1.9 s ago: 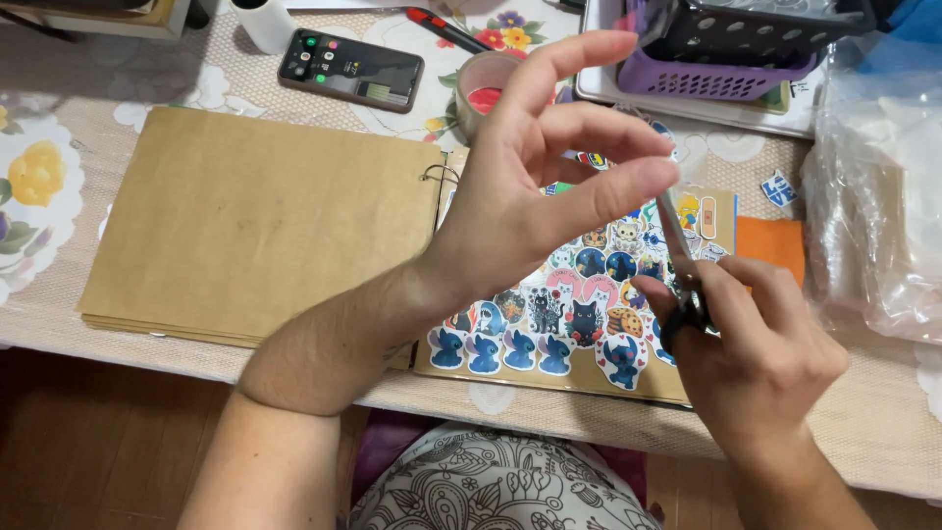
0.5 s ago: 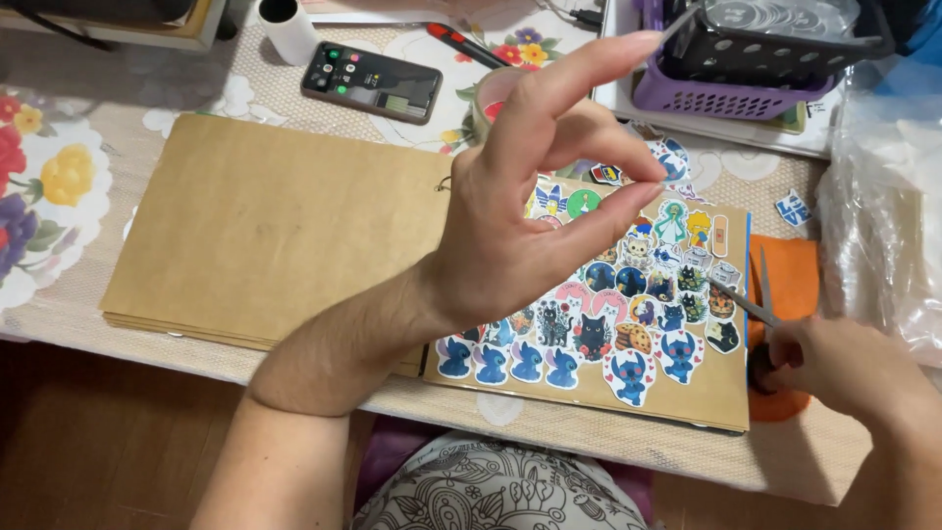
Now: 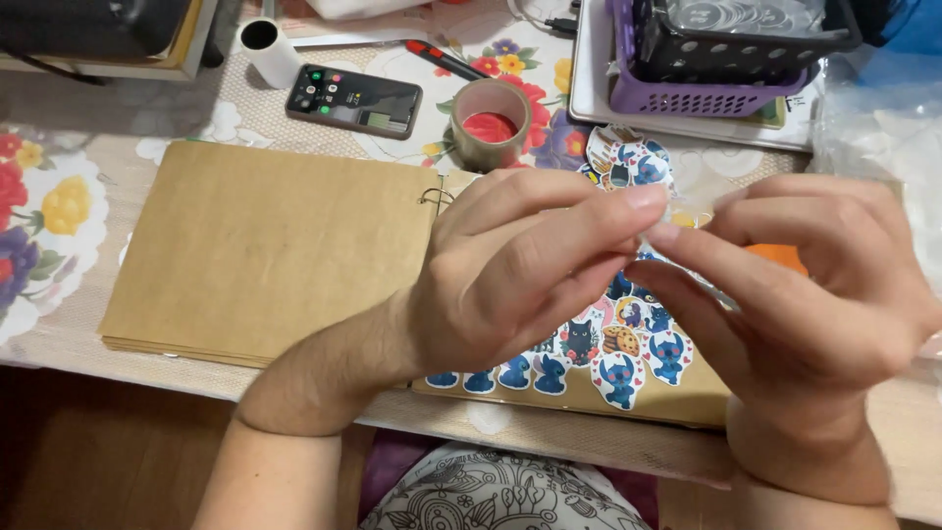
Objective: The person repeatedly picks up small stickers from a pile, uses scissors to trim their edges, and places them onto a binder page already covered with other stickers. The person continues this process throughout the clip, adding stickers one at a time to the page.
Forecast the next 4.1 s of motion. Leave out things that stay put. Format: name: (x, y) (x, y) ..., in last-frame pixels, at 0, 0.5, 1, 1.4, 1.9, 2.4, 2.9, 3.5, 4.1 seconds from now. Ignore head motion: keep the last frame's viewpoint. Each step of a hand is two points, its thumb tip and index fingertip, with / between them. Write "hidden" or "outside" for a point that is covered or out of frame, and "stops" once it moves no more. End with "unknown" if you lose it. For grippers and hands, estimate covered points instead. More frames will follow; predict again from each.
strip of clear tape: (609, 91) (615, 144) (664, 496) (697, 470) (621, 139) (655, 285) (693, 449) (716, 443) (623, 221)
small piece of clear tape: (648, 243) (678, 238) (665, 244) (649, 245) (654, 235) (629, 232) (645, 245) (639, 238) (637, 232)
left hand: (632, 233)/(637, 197) (615, 238)/(586, 175) (610, 235)/(614, 454) (632, 295)/(656, 454) (634, 231)/(624, 182) (622, 238)/(555, 48) (667, 420)/(663, 383) (655, 385)/(661, 391) (602, 252)/(596, 226)
right hand: (646, 252)/(671, 231) (682, 234)/(697, 232) (689, 249)/(679, 233) (671, 250)/(669, 238) (648, 242)/(672, 232) (640, 233)/(661, 240) (651, 261)/(663, 243) (656, 271)/(657, 241) (647, 226)/(659, 237)

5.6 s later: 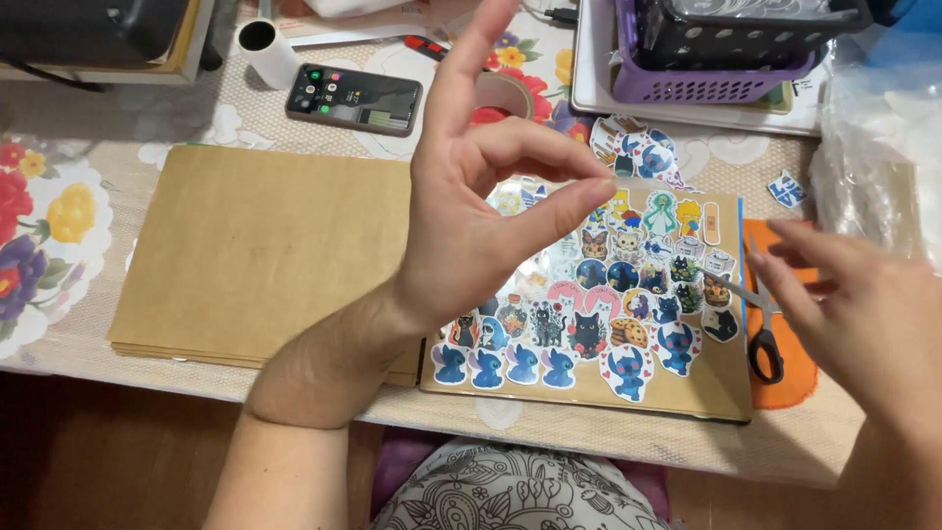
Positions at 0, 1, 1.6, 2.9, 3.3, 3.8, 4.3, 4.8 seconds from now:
black-handled scissors: (762, 306) (778, 333) (678, 309) (651, 294) (616, 366) (626, 379) (812, 314) (790, 296)
strip of clear tape: hidden hidden hidden (582, 10) (667, 51) (673, 41) hidden hidden
small piece of clear tape: (626, 184) (632, 185) (657, 212) (639, 195) (703, 232) (673, 248) (638, 127) (608, 141)
left hand: (612, 191)/(514, 18) (613, 194)/(508, 8) (632, 221)/(537, 34) (614, 199)/(566, 34) (604, 242)/(655, 82) (614, 279)/(657, 72) (569, 145)/(531, 27) (550, 149)/(479, 14)
right hand: (755, 264)/(772, 225) (781, 371)/(797, 326) (615, 392)/(649, 343) (592, 362)/(618, 319) (605, 463)/(606, 401) (625, 478)/(613, 411) (801, 345)/(821, 294) (809, 206)/(783, 178)

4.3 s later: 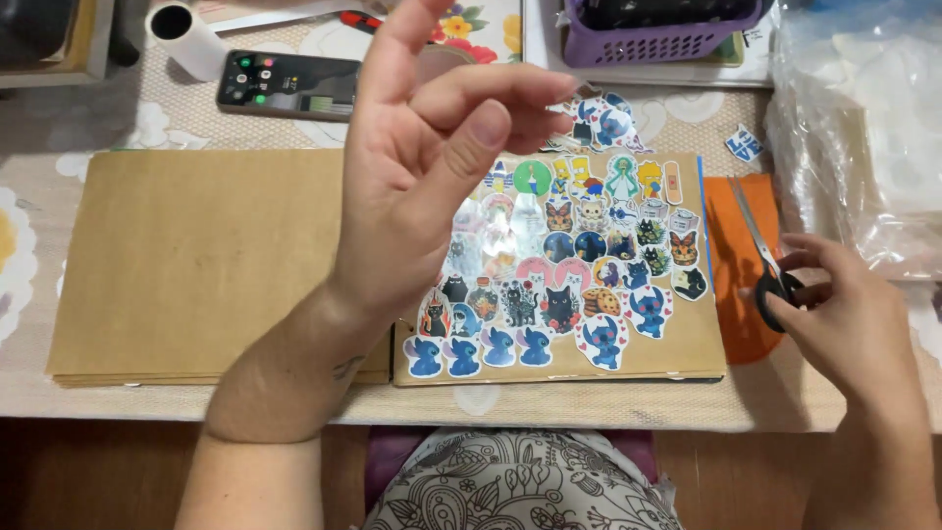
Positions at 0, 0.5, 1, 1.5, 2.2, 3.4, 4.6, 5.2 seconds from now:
black-handled scissors: (770, 268) (747, 256) stops
blue LOVE sticker: (743, 144) (743, 144) (735, 141) (725, 144) (640, 349) (564, 343) (574, 367) (723, 296)
small piece of clear tape: (571, 91) (540, 110) (549, 112) (560, 114) hidden hidden hidden hidden
left hand: (497, 118)/outside (474, 123)/outside (471, 133)/outside (482, 143)/(416, 16) (556, 297)/(544, 110) (544, 333)/(551, 232) (532, 374)/(571, 351) (547, 336)/(522, 268)
right hand: (765, 298)/(780, 245) (763, 159)/(736, 133) (752, 154)/(734, 139) (736, 136)/(744, 129) (693, 359)/(675, 342) (584, 346)/(582, 337) (606, 432)/(592, 416) (749, 318)/(768, 298)

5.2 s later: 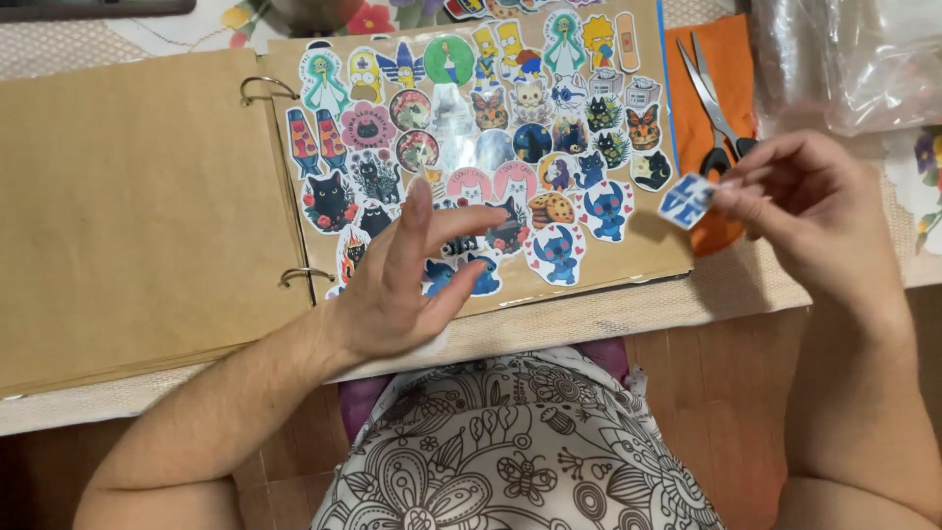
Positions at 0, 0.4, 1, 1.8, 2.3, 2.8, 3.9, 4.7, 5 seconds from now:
blue LOVE sticker: (687, 200) (605, 222) (491, 267) (484, 234) (482, 233) (486, 235) (515, 269) stops
left hand: (485, 265)/(419, 194) (476, 252)/(410, 140) (485, 264)/(429, 127) (477, 238)/(421, 111) (476, 238)/(421, 111) (479, 241)/(421, 113) (495, 265)/(454, 137) (489, 265)/(455, 136) (434, 240)/(432, 102)
right hand: (718, 203)/(740, 176) (626, 219)/(642, 195) (557, 261)/(564, 224) (578, 260)/(608, 257) (576, 248)/(596, 231) (591, 285)/(561, 258) (529, 251)/(533, 207) (531, 278)/(521, 263) (564, 259)/(524, 252)

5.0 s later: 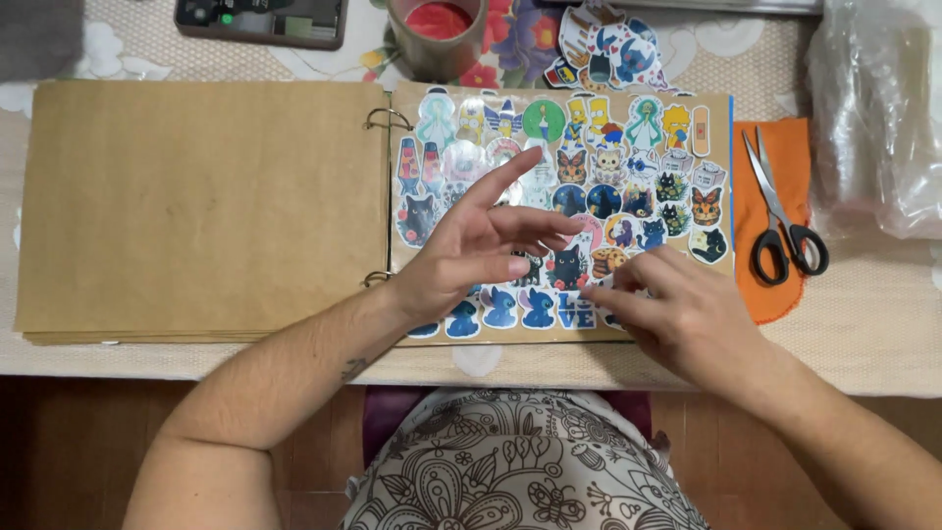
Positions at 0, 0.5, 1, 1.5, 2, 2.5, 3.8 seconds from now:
Stitch sticker with hearts: (633, 54) (633, 54) (633, 54) (683, 45) hidden hidden (720, 41)
small dark cat sticker: (599, 68) (599, 68) (599, 68) (599, 68) (599, 68) (713, 25) (713, 42)
blue Stitch sticker: hidden hidden hidden (613, 40) (613, 40) (613, 40) (548, 254)
left hand: (528, 266)/(543, 153) (527, 272)/(531, 157) (525, 246)/(512, 146) (525, 247)/(511, 145) (523, 242)/(509, 143) (520, 240)/(506, 141) (518, 244)/(504, 201)
right hand: (623, 306)/(587, 292) (597, 237)/(577, 226) (644, 78)/(661, 8) (664, 62)/outside (634, 84)/(681, 1) (740, 52)/outside (582, 261)/(605, 249)

